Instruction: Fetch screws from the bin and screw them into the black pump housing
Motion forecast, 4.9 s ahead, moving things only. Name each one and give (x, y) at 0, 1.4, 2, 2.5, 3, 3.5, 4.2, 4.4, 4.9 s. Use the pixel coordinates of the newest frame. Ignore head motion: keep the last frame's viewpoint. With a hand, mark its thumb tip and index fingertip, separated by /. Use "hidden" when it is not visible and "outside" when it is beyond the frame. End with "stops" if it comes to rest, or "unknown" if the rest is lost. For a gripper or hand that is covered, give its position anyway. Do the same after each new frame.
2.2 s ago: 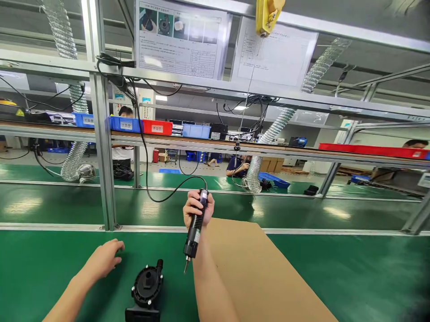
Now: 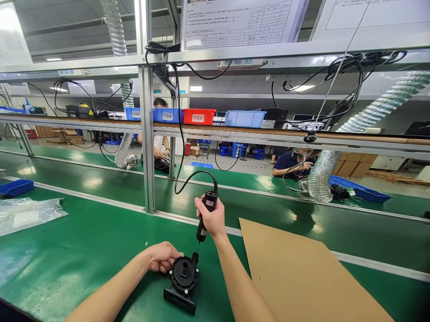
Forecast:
black electric screwdriver: (206, 216) (207, 215) (206, 216) (205, 217) (195, 223) (191, 226) (190, 225) (188, 225) (186, 226)
left hand: (187, 256)/(173, 257) (177, 263)/(172, 257) (180, 264)/(174, 258) (183, 251)/(173, 257) (184, 263)/(175, 261) stops
right hand: (196, 198)/(202, 200) (196, 199)/(202, 201) (195, 200)/(201, 202) (193, 200)/(200, 202) (185, 209)/(189, 208) (178, 213)/(183, 212) (177, 213)/(183, 211) (175, 212)/(182, 210) (171, 212)/(179, 211)

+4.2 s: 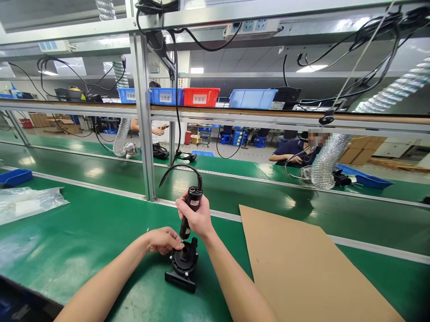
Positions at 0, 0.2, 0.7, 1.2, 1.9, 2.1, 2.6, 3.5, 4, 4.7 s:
left hand: (185, 248)/(174, 246) (185, 247)/(174, 246) (185, 248)/(178, 246) (185, 248)/(180, 246) (189, 249)/(188, 236) (189, 251)/(179, 250) (184, 239)/(175, 240) (175, 270)/(190, 245) (175, 273)/(190, 251) (178, 274)/(190, 251)
right hand: (177, 201)/(183, 199) (175, 200)/(182, 198) (171, 201)/(179, 199) (173, 201)/(181, 201) (200, 198)/(200, 197) (195, 205)/(195, 201) (187, 211)/(189, 204) (185, 205)/(189, 203) (181, 208)/(186, 205) (178, 211)/(182, 205)

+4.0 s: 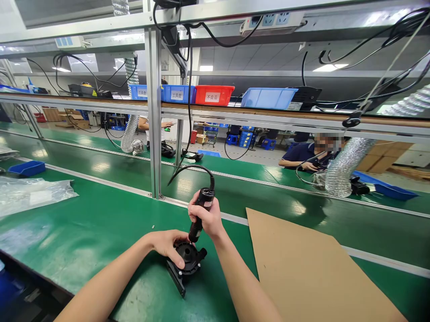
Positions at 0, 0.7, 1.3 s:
left hand: (180, 271)/(195, 251) (183, 273)/(195, 250) (147, 222)/(152, 221)

